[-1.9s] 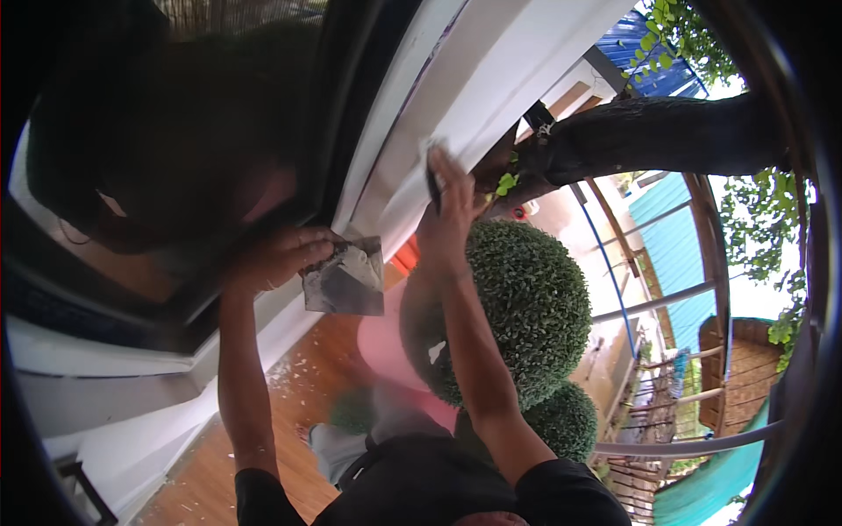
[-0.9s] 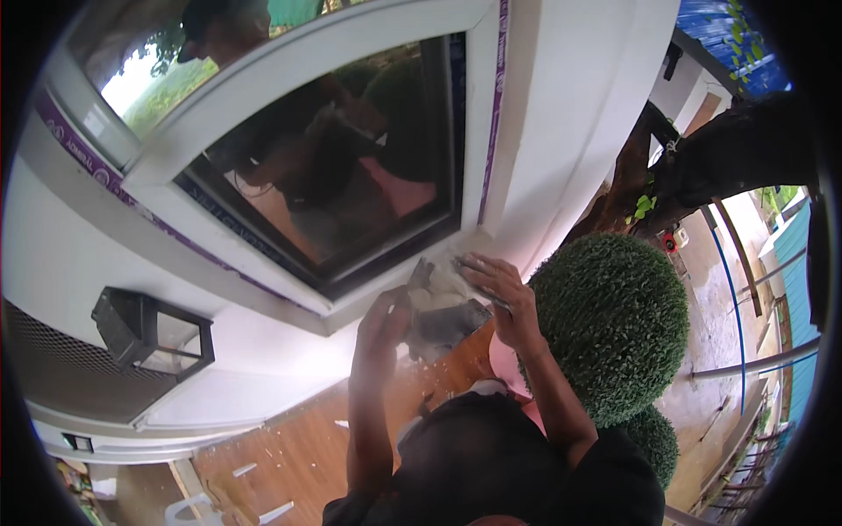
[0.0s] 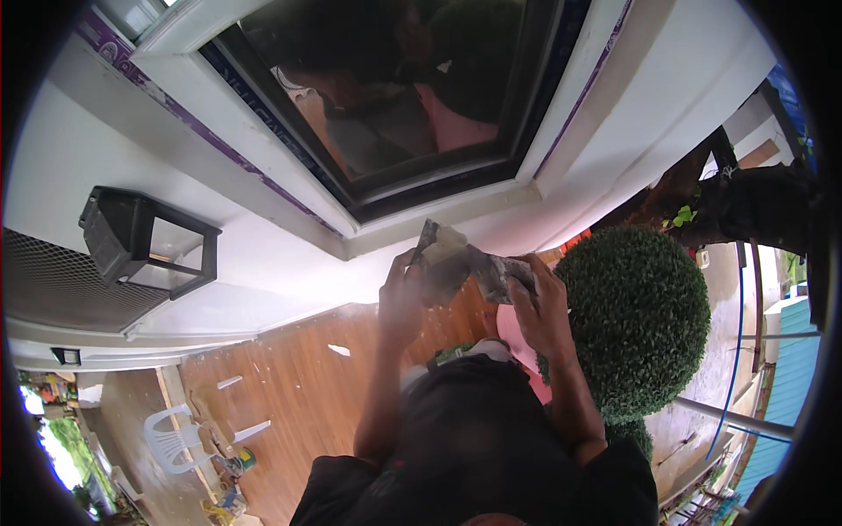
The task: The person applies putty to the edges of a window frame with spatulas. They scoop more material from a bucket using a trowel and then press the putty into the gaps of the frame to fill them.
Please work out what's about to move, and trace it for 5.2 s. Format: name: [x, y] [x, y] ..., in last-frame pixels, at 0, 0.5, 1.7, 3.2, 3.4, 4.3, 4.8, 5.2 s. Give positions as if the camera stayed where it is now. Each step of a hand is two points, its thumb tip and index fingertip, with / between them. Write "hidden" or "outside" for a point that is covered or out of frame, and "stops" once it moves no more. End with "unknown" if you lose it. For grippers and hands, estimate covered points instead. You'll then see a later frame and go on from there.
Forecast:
metal putty scraper: [443, 262] [452, 271] [450, 273] [441, 284] [444, 286] [439, 278] [440, 285] [441, 297]
metal putty scraper: [503, 277] [489, 275] [493, 281] [502, 293] [489, 300] [457, 315] [491, 276] [485, 284]
left hand: [419, 275]/[427, 256] [425, 270]/[433, 259] [422, 273]/[432, 265] [410, 279]/[422, 270] [415, 280]/[428, 270] [410, 276]/[421, 276] [408, 275]/[417, 265] [417, 279]/[430, 273]
right hand: [518, 281]/[512, 258] [510, 291]/[493, 270] [509, 294]/[489, 271] [517, 298]/[512, 279] [501, 303]/[498, 285] [475, 333]/[448, 310] [509, 278]/[495, 265] [501, 289]/[480, 275]

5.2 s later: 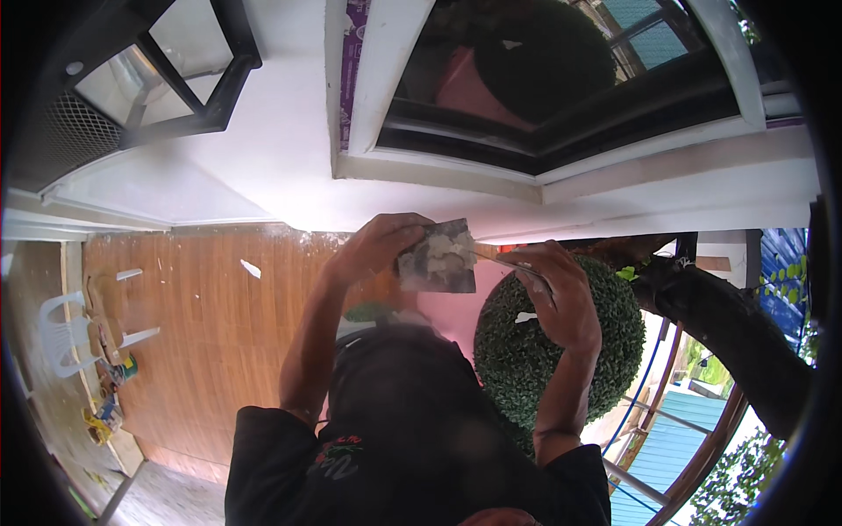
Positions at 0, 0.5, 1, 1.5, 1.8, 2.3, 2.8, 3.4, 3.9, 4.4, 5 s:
metal putty scraper: [437, 258] [441, 266] [432, 265] [460, 239] [475, 227] [473, 247] [442, 210] [441, 216] [440, 219] [438, 227] [442, 231]
metal putty scraper: [510, 266] [494, 274] [471, 282] [563, 251] [537, 252] [532, 245] [543, 243] [505, 242] [494, 263] [493, 262] [487, 257]
left hand: [421, 229]/[431, 228] [431, 233]/[440, 240] [427, 235]/[430, 247] [431, 217]/[443, 216] [438, 202]/[448, 194] [423, 222]/[443, 210] [403, 205]/[408, 189] [428, 234]/[411, 200] [421, 232]/[412, 200] [427, 261]/[419, 213] [410, 218]/[422, 211]
right hand: [524, 277]/[510, 256] [496, 278]/[482, 261] [486, 282]/[473, 268] [569, 265]/[575, 246] [541, 270]/[538, 250] [533, 258]/[535, 225] [565, 262]/[559, 237] [507, 252]/[510, 218] [495, 273]/[496, 244] [497, 277]/[498, 241] [493, 262]/[484, 235]

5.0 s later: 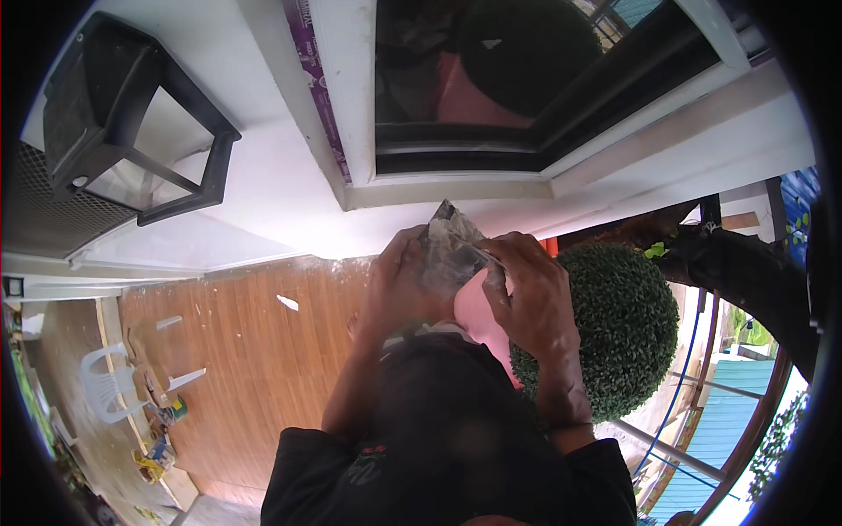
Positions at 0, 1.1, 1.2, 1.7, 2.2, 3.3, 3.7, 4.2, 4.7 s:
metal putty scraper: [450, 247] [443, 246] [446, 244] [445, 242] [439, 245] [449, 246] [456, 273] [462, 279] [466, 296]
metal putty scraper: [492, 267] [496, 257] [492, 254] [471, 252] [505, 259] [490, 238] [543, 200] [764, 150] [634, 183]
left hand: [417, 241]/[429, 231] [426, 253]/[417, 230] [441, 262]/[420, 227] [430, 252]/[423, 229] [405, 237]/[413, 234] [448, 258]/[455, 239] [466, 271]/[465, 246] [432, 266]/[442, 261] [444, 279]/[454, 281]
right hand: [499, 271]/[486, 247] [498, 261]/[494, 235] [495, 256]/[490, 230] [478, 255]/[473, 236] [513, 264]/[510, 235] [506, 228]/[509, 212] [559, 213]/[558, 183] [772, 212]/[777, 178] [644, 211]/[620, 179]

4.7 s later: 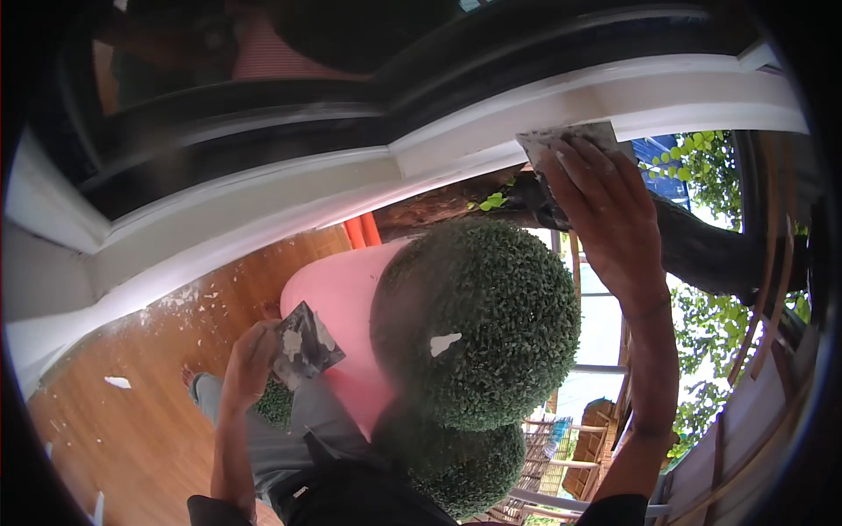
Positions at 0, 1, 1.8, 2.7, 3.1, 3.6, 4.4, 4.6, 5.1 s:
metal putty scraper: [307, 345] [297, 341] [290, 348] [303, 353] [298, 353] [310, 356] stops
metal putty scraper: [571, 158] [540, 138] [550, 126] [564, 120] [569, 124] [570, 116] [589, 111] [585, 136] [563, 167]
left hand: [269, 332]/[282, 327] [266, 323]/[280, 321] [263, 330]/[279, 333] [282, 334]/[293, 335] [277, 333]/[288, 334] [290, 336]/[301, 339] stops
right hand: [583, 195]/[553, 152] [541, 181]/[517, 135] [553, 164]/[526, 117] [561, 156]/[545, 110] [575, 171]/[548, 118] [567, 151]/[552, 106] [589, 144]/[572, 96] [592, 179]/[566, 129] [559, 198]/[540, 154]

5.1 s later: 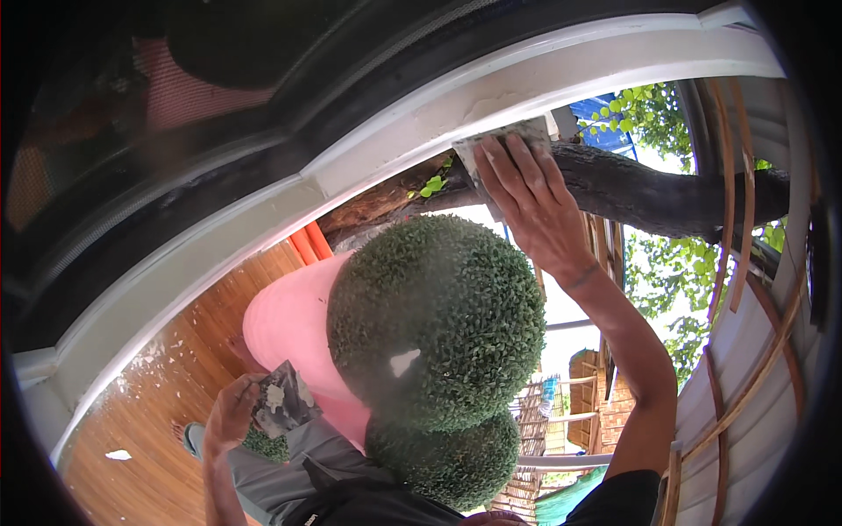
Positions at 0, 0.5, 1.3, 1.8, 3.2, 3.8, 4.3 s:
metal putty scraper: [504, 158] [471, 164] [542, 118] [518, 128] [469, 155] [458, 125] [462, 129]
right hand: [504, 191]/[477, 149] [460, 201]/[455, 151] [542, 169]/[525, 118] [529, 170]/[499, 121] [471, 193]/[448, 146] [466, 158]/[437, 112] [471, 169]/[441, 127]

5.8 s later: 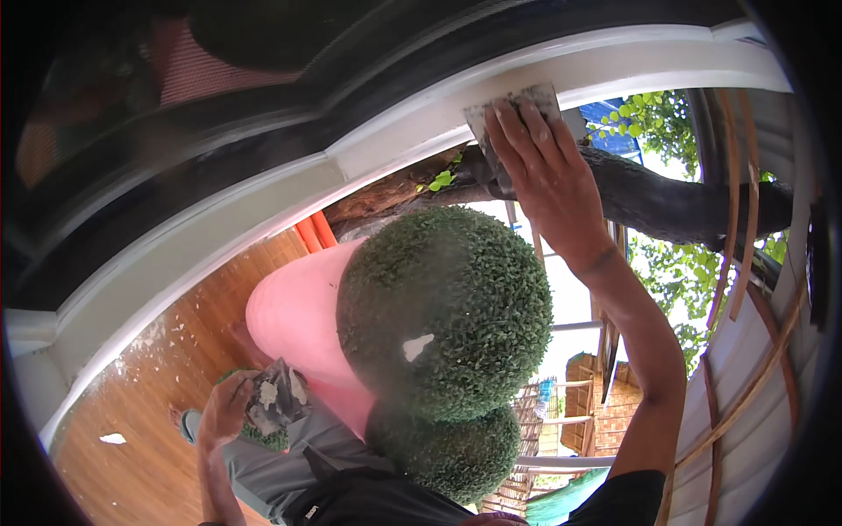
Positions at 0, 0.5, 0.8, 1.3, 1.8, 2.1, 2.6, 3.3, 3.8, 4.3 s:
metal putty scraper: [514, 128] [525, 98] [539, 108] [529, 116] [559, 93] [569, 135] [563, 108] [544, 104] [553, 152] [529, 148]
left hand: [250, 382]/[262, 379] [265, 373]/[276, 370] [260, 376]/[271, 373] [261, 376]/[275, 375] [258, 376]/[270, 375] [258, 375]/[269, 373] [265, 375]/[278, 376] [254, 379]/[265, 378] [254, 373]/[265, 373] [259, 371]/[268, 370]
right hand: [515, 169]/[499, 120] [527, 136]/[510, 86] [545, 149]/[526, 98] [533, 152]/[515, 102] [560, 126]/[544, 75] [574, 167]/[559, 116] [567, 143]/[550, 95] [537, 121]/[526, 86] [529, 164]/[552, 132] [521, 166]/[518, 129]

